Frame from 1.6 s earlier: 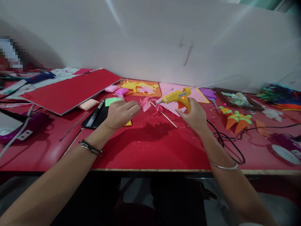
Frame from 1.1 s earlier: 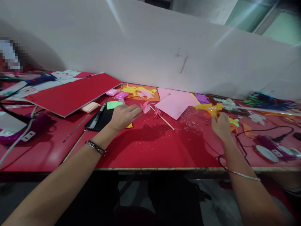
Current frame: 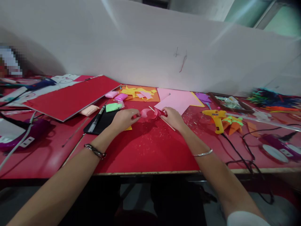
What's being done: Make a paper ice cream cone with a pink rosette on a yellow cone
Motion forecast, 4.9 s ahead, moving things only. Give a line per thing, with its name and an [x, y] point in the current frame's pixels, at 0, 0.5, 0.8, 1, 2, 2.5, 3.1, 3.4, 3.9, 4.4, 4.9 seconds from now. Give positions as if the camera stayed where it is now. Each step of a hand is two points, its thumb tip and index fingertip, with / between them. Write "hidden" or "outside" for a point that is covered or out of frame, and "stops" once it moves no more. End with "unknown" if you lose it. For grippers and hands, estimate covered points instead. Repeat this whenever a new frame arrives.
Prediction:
pink paper rosette: [150, 114] [151, 115] [152, 123] [152, 125] [151, 125] [152, 124] [152, 122] stops
left hand: [139, 117]/[138, 117] [140, 121]/[140, 120] [143, 124]/[144, 124] [144, 126]/[145, 126] [147, 126]/[144, 125] [151, 126]/[146, 125] [150, 125]/[146, 123] stops
right hand: [162, 115]/[162, 112] [162, 109]/[160, 110] [159, 120]/[158, 121] [158, 122]/[156, 124] stops

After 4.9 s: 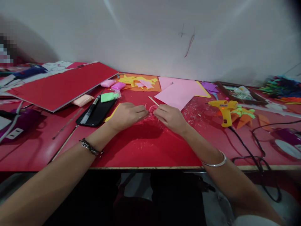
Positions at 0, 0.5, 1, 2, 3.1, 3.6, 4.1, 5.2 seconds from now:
pink paper rosette: [152, 112] [152, 117] [151, 119] [151, 119] [151, 119] [151, 119] [151, 120] [149, 116]
left hand: [147, 115]/[145, 114] [148, 116]/[146, 116] [149, 117]/[146, 119] [149, 117]/[146, 119] [150, 117]/[146, 119] [150, 116]/[146, 118] [150, 116]/[146, 117] [153, 124]/[153, 105]

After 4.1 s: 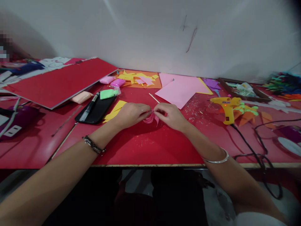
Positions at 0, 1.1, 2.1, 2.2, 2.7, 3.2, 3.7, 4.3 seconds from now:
pink paper rosette: [151, 117] [150, 113] [146, 113] [146, 113] [146, 112] [145, 110] [142, 108] [142, 110]
left hand: [150, 113]/[146, 115] [154, 121]/[154, 102] [152, 119]/[152, 111] [152, 119]/[153, 109] [153, 121]/[154, 107] [151, 117]/[154, 107] [150, 114]/[150, 106] [149, 114]/[150, 113]
right hand: [156, 112]/[155, 116] [157, 111]/[155, 112] [160, 111]/[154, 109] [159, 112]/[154, 110] [153, 118]/[154, 111] [154, 116]/[152, 108] [156, 114]/[153, 108] [156, 114]/[153, 110]

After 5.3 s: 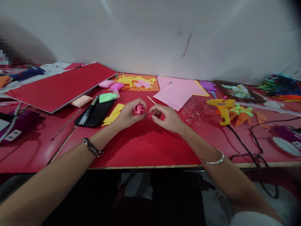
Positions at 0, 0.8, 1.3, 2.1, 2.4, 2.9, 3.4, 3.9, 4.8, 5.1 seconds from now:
pink paper rosette: [138, 110] [138, 111] [138, 112] [144, 120] stops
yellow paper cone: [117, 109] [117, 109] [117, 109] [117, 109] [117, 109] [117, 109] [117, 109] [118, 108] [127, 113] [135, 111]
yellow paper cone: [111, 117] [111, 117] [111, 117] [111, 117] [111, 117] [111, 117] [111, 117] [111, 117] [131, 117] [130, 117]
left hand: [146, 114]/[145, 110] [147, 114]/[144, 113] [150, 115]/[146, 114] [149, 126]/[150, 106] [133, 176]/[148, 151] unknown
right hand: [154, 116]/[150, 114] [155, 117]/[150, 114] [156, 116]/[152, 116] [160, 113]/[157, 114] [162, 112]/[158, 113] [163, 112]/[160, 113] [164, 111]/[161, 112] [175, 107]/[172, 108] [227, 117]/[236, 116] [218, 117]/[224, 117]

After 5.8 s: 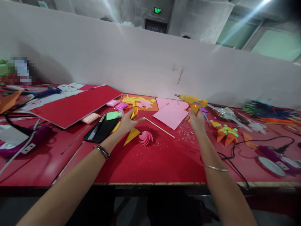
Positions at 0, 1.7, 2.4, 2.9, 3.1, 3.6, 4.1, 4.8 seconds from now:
yellow hot glue gun: [193, 102] [182, 111] [181, 112] [180, 112] [180, 112] [175, 115] [172, 118] [164, 121]
yellow paper cone: [135, 113] [133, 116] [133, 118] [133, 119] [134, 119] [136, 121] [139, 121] [141, 125]
left hand: [143, 118]/[136, 118] [138, 120]/[137, 118] [141, 121]/[135, 125] [141, 121]/[134, 124] [140, 120]/[134, 123] [144, 125]/[137, 122] [145, 124]/[141, 123] [145, 126]/[142, 124]
right hand: [190, 108]/[189, 109] [180, 117]/[181, 115] [178, 118]/[180, 116] [178, 118]/[179, 116] [178, 118]/[179, 117] [173, 120]/[175, 119] [170, 123]/[170, 121] [160, 130]/[165, 123]

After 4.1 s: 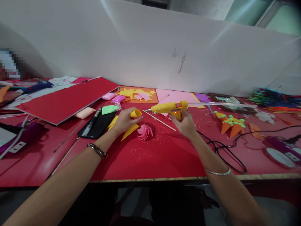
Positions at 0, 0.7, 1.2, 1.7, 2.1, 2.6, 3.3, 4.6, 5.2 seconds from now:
yellow hot glue gun: [172, 109] [164, 113] [162, 114] [163, 114] [166, 112] [167, 112] [166, 113] [166, 111] [164, 110]
yellow paper cone: [135, 114] [139, 118] [138, 119] [139, 119] [139, 119] [140, 119] [140, 118] [140, 116] [139, 116]
right hand: [170, 116]/[171, 113] [160, 123]/[165, 116] [162, 125]/[163, 120] [166, 124]/[165, 120] [170, 120]/[169, 117] [167, 120]/[169, 111] [170, 120]/[169, 110] [162, 119]/[168, 110] [166, 121]/[166, 116]

